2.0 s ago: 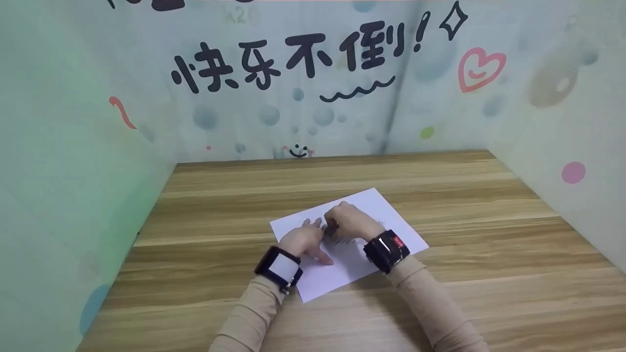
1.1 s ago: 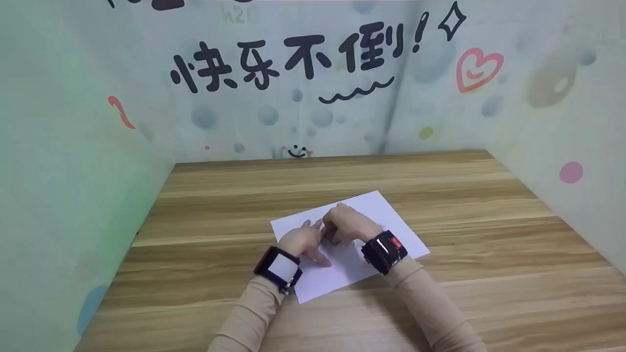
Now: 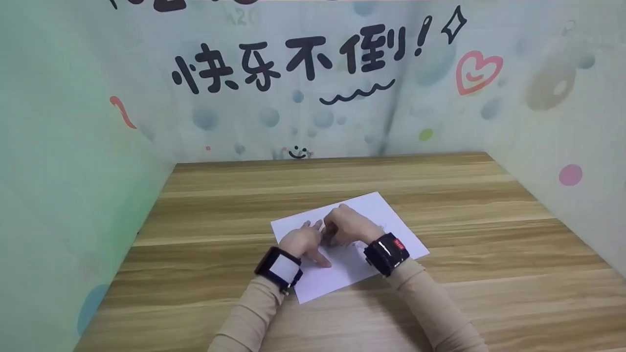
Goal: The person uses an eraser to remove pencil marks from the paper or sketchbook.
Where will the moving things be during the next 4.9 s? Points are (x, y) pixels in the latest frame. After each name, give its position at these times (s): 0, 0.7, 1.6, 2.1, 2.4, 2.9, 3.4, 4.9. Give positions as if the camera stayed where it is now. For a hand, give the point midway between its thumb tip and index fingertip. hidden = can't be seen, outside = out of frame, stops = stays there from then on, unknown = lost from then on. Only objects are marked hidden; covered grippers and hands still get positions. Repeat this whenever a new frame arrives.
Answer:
dark gray eraser: (329, 234) (329, 234) (330, 227) (341, 210) (340, 214) (328, 230) (327, 228) (328, 237)
right hand: (328, 233) (331, 230) (333, 226) (342, 210) (338, 212) (333, 229) stops

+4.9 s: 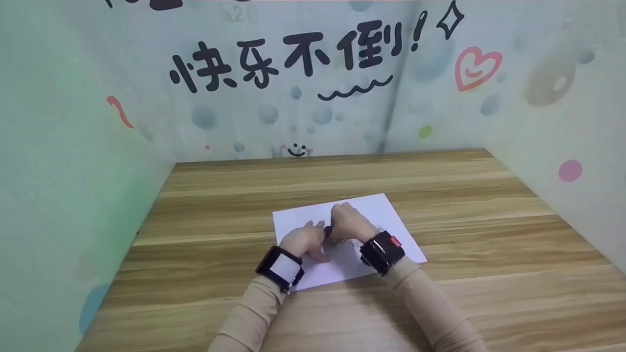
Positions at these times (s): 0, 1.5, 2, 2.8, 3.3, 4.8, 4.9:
dark gray eraser: (328, 232) (335, 224) (337, 226) (338, 224) (344, 202) (338, 222) (341, 225)
right hand: (332, 226) (340, 223) (342, 224) (340, 222) (341, 206) (337, 218) (339, 220)

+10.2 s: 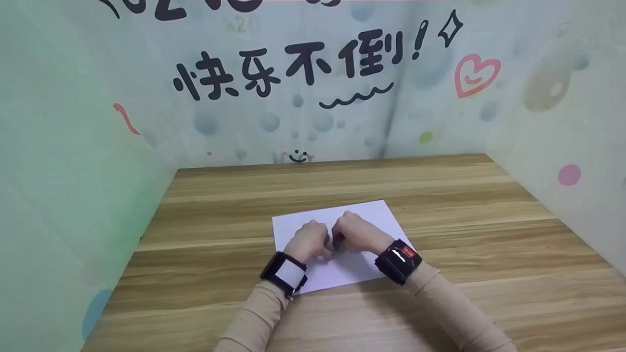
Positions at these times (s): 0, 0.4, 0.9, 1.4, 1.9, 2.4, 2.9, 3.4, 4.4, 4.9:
dark gray eraser: (337, 241) (335, 239) (336, 234) (334, 237) (335, 241) (337, 238) (351, 215) (342, 233) (342, 243) (339, 242)
right hand: (335, 236) (335, 234) (334, 231) (333, 233) (338, 237) (340, 235) (353, 214) (343, 235) stops

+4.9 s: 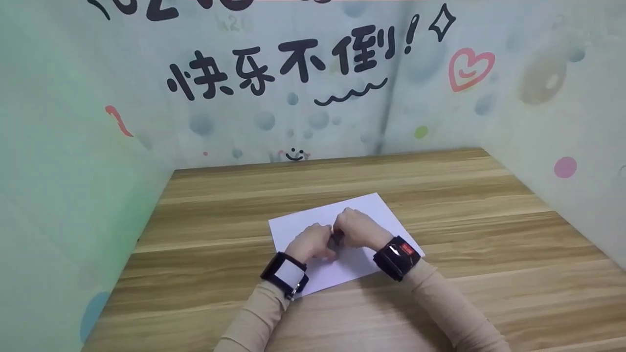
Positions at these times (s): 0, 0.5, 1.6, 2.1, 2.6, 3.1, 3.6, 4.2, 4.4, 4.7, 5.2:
dark gray eraser: (337, 237) (348, 212) (335, 224) (336, 228) (337, 226) (335, 229) (337, 224) (335, 231) (345, 221) (343, 222) (338, 230)
right hand: (342, 233) (346, 213) (336, 221) (337, 223) (340, 225) (339, 225) (338, 223) (342, 227) (347, 219) (344, 219) (342, 223)

